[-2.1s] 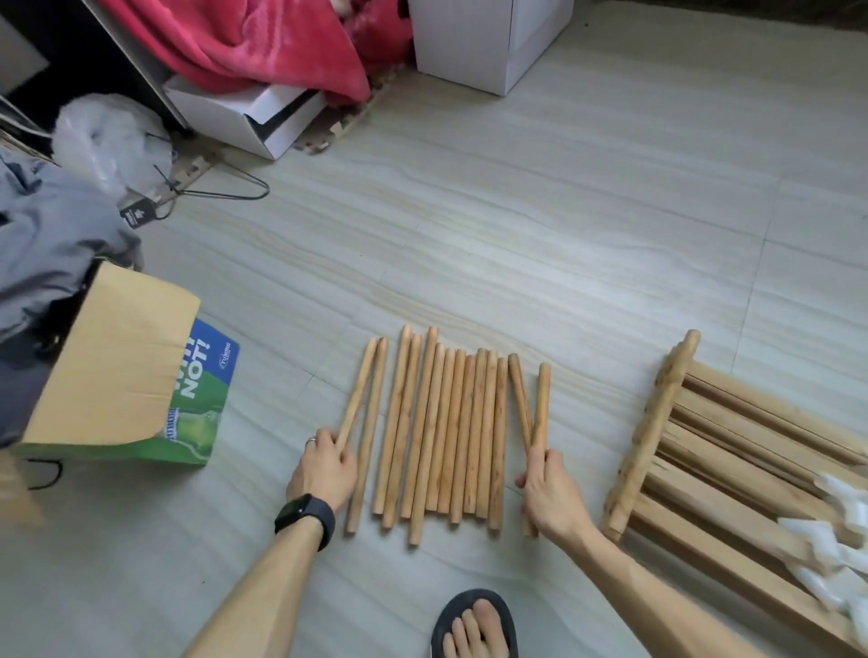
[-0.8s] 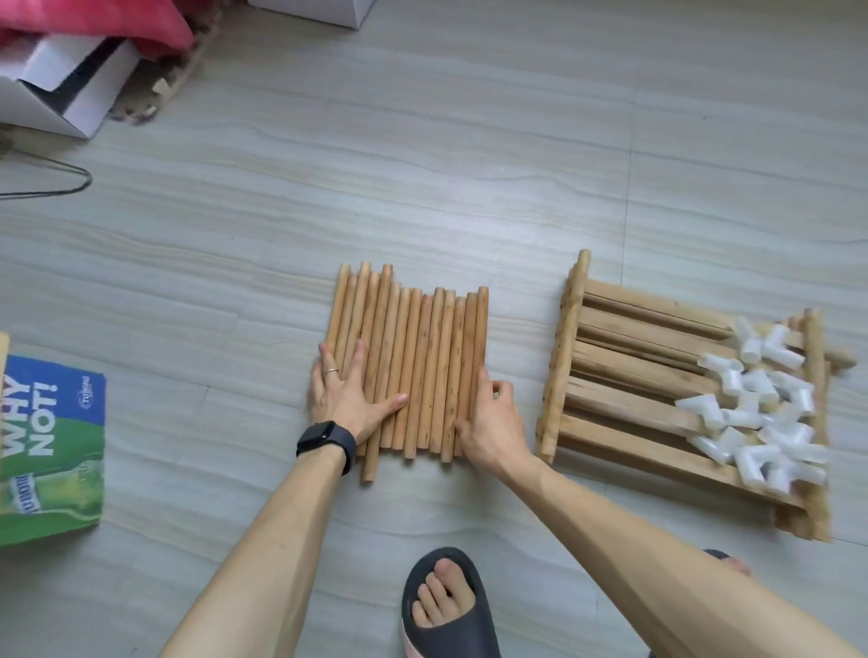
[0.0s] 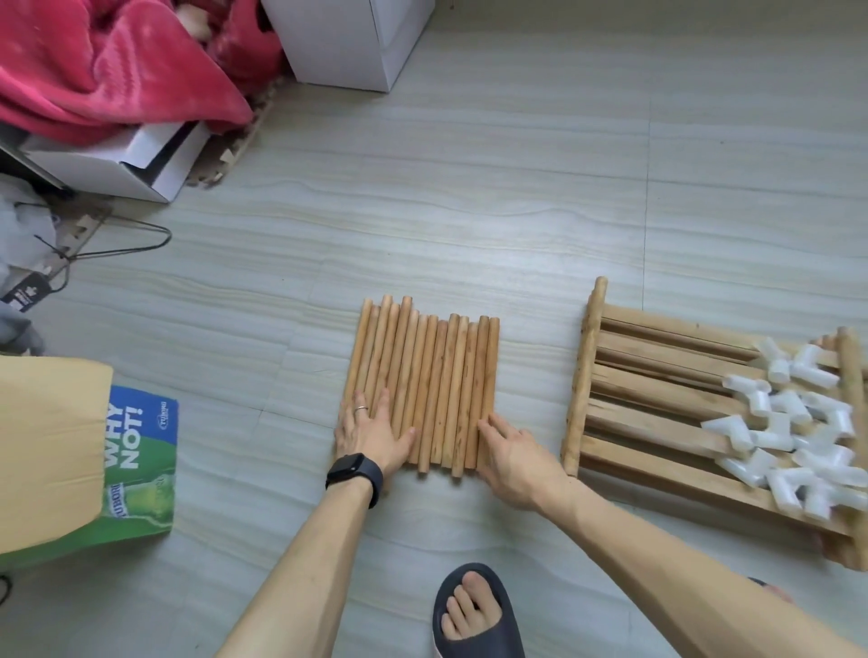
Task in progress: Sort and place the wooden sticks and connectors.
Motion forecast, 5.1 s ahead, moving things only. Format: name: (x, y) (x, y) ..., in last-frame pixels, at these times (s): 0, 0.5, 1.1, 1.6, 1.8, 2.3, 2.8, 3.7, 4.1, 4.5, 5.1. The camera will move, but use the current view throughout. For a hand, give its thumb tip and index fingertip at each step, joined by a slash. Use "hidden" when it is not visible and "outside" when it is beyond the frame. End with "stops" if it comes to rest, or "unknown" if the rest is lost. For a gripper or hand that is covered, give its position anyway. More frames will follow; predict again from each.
handful of white plastic connectors: hidden hidden hidden hidden (756, 450) (749, 442) (761, 450) (439, 455) (344, 534) (330, 536) (325, 531)
handful of white plastic connectors: (818, 484) (818, 484) (818, 484) (818, 484) (818, 484) (833, 468) (818, 470) (627, 432) (412, 516) (393, 548) (383, 537)
left hand: (413, 425)/(382, 384) (615, 391)/(602, 306) outside (727, 485)/(777, 412) (743, 471)/(789, 406) (761, 468)/(794, 436) (784, 449)/(795, 444) (457, 481)/(468, 473) (361, 549)/(373, 540) (347, 561)/(352, 556) (631, 427)/(629, 401)
right hand: (481, 463)/(481, 416) (771, 403)/(749, 376) outside (772, 491)/(831, 403) (756, 481)/(793, 405) (781, 488)/(809, 448) (792, 532)/(802, 489) (608, 450)/(591, 408) (401, 532)/(406, 506) (402, 552)/(397, 507) (853, 428)/(845, 395)

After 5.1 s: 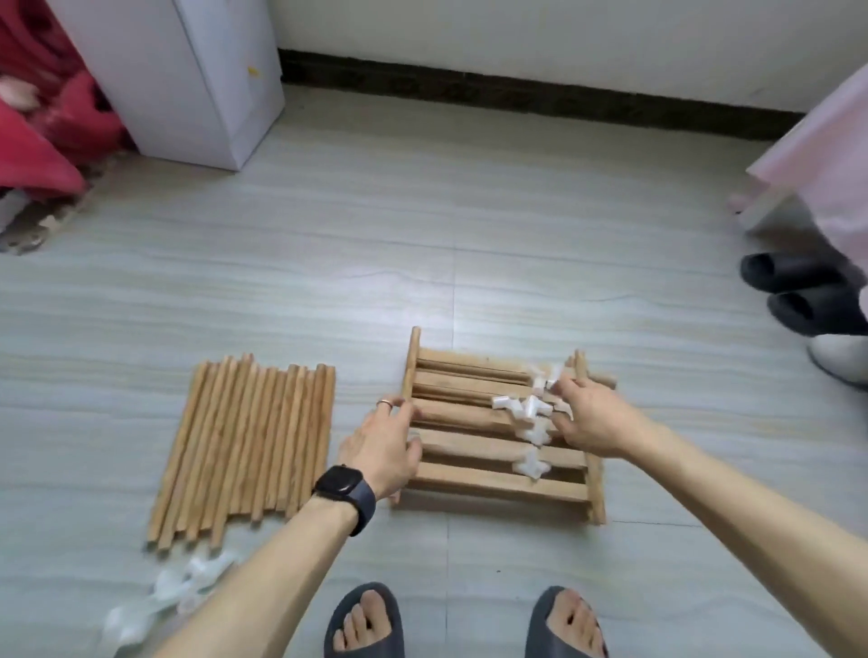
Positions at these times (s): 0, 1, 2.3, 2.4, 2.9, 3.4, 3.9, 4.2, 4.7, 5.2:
handful of white plastic connectors: (518, 408) (544, 412) (394, 440) (323, 470) (126, 656) (158, 626) hidden hidden hidden hidden
handful of white plastic connectors: (540, 441) (588, 417) (480, 413) (427, 445) (290, 553) (238, 598) hidden hidden hidden hidden
white plastic connector: (537, 377) (537, 377) (537, 377) (537, 377) (537, 377) (537, 377) (537, 377) (537, 377) (547, 382) (477, 365)
white plastic connector: (556, 376) (556, 376) (556, 376) (556, 376) (556, 376) (556, 376) (556, 376) (556, 376) (559, 383) (542, 360)
left hand: (417, 432)/(418, 413) (556, 428)/(552, 389) (394, 452)/(399, 438) (322, 488)/(326, 472) outside/(118, 646) (146, 642)/(148, 611) (406, 414)/(413, 398) (501, 385)/(503, 364) (546, 391)/(547, 370) (489, 385)/(486, 356)
right hand: (554, 412)/(555, 391) (589, 420)/(598, 416) (475, 419)/(468, 396) (425, 455)/(412, 429) (284, 571)/(280, 555) (260, 597)/(240, 584) (512, 388)/(507, 385) (566, 384)/(576, 358) (556, 384)/(552, 370) (535, 360)/(534, 344)

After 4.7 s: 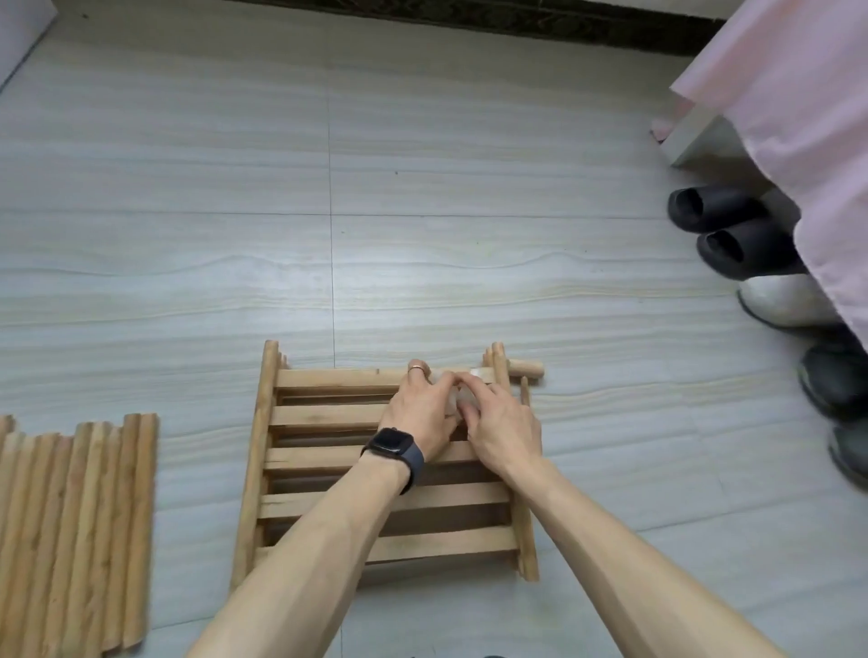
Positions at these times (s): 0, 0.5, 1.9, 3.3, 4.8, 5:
slatted wooden shelf panel: (387, 456) (387, 456) (387, 456) (397, 463) outside (834, 608)
stack of slatted wooden shelves: (387, 475) (387, 475) (387, 475) (386, 471) (683, 610) (683, 610)
white plastic connector: (453, 396) (323, 423) outside hidden hidden hidden
white plastic connector: (469, 393) (424, 401) outside hidden hidden hidden
left hand: (453, 406)/(453, 376) (355, 441)/(344, 398) outside (273, 483)/(264, 503) (630, 545)/(633, 539) (563, 514)/(536, 474)
right hand: (465, 395)/(459, 374) (415, 397)/(413, 371) outside (505, 476)/(508, 496) outside (813, 635)/(791, 652)

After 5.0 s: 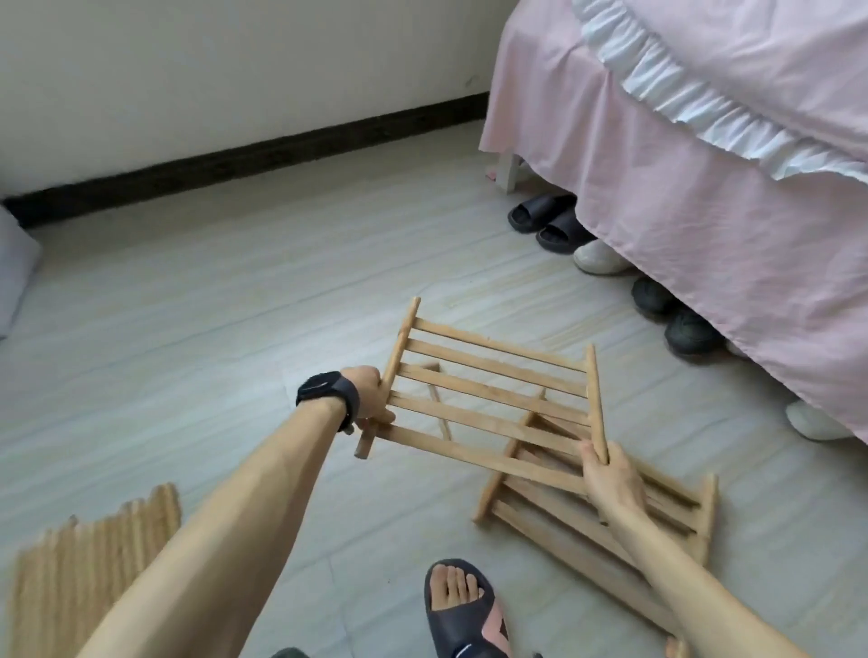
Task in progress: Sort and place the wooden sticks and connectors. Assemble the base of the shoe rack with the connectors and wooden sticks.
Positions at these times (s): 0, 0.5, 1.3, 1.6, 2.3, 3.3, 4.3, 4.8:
slatted wooden shelf panel: (495, 393) (286, 445) (310, 475) (316, 475) (306, 502) stops
white plastic connector: hidden hidden outside outside outside (224, 492) (218, 462) (221, 464)
left hand: (392, 416)/(379, 404) (211, 531)/(194, 525) (248, 556)/(234, 538) (254, 554)/(237, 533) outside (248, 495)/(244, 477) (242, 503)/(229, 487) (240, 500)/(231, 488)
right hand: (585, 440)/(583, 458) (390, 420)/(401, 429) (401, 461)/(415, 457) (408, 462)/(424, 462) (324, 569)/(294, 540) (248, 473)/(254, 478) (239, 451)/(232, 453) (249, 454)/(239, 453)

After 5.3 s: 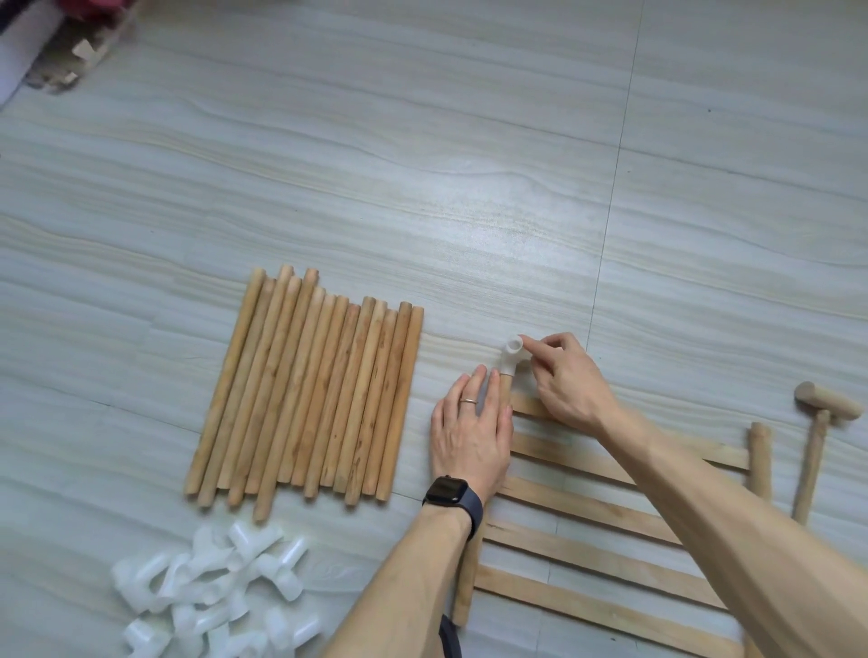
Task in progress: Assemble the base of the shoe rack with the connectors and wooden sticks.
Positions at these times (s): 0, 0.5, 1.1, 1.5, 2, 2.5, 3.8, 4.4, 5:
wooden stick: (225, 381) (225, 381) (225, 381) (226, 369) (399, 330) (662, 405) (637, 379) (629, 374) (630, 377)
left hand: (503, 408)/(491, 376) (502, 412)/(489, 375) (479, 404)/(476, 367) (228, 383)/(201, 371) (379, 357)/(381, 331) (519, 373)/(487, 330) (503, 374)/(491, 355) (495, 373)/(482, 356) (498, 376)/(484, 355)
right hand: (537, 359)/(514, 339) (540, 363)/(518, 343) (501, 428)/(529, 377) (460, 442)/(522, 379) (482, 421)/(519, 389) (688, 407)/(671, 413) (661, 366)/(644, 383) (645, 359)/(624, 378) (624, 369)/(630, 391)

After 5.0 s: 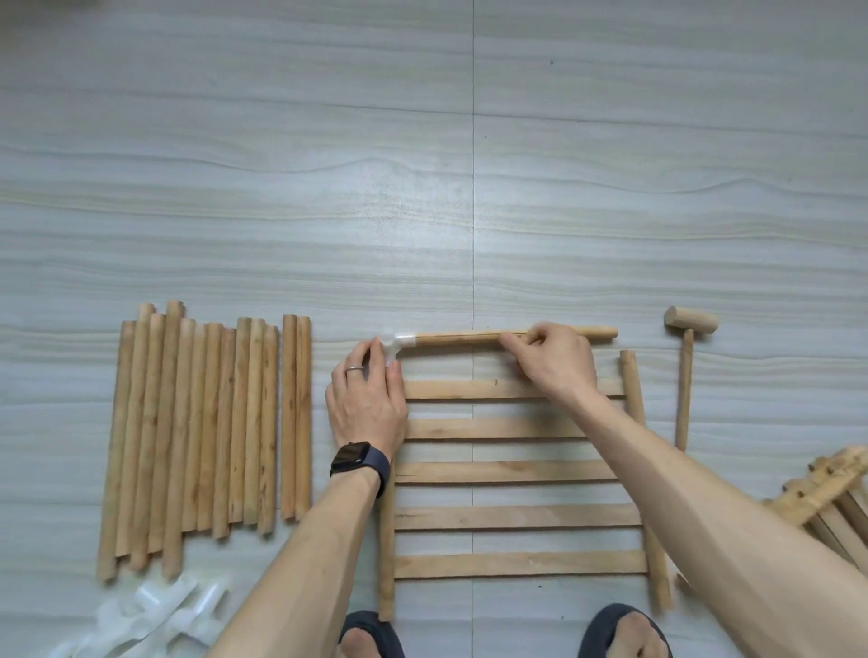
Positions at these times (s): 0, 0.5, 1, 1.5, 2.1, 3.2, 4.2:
left hand: (390, 366)/(375, 348) (385, 361)/(370, 343) (386, 367)/(372, 355) (390, 372)/(373, 355) (390, 373)/(371, 352) (374, 402)/(363, 363) (204, 583)/(210, 539)
right hand: (507, 331)/(519, 350) (482, 339)/(487, 329) (440, 361)/(430, 327) (403, 363)/(390, 326) (426, 373)/(395, 330) (416, 390)/(431, 344) (458, 497)/(465, 460)

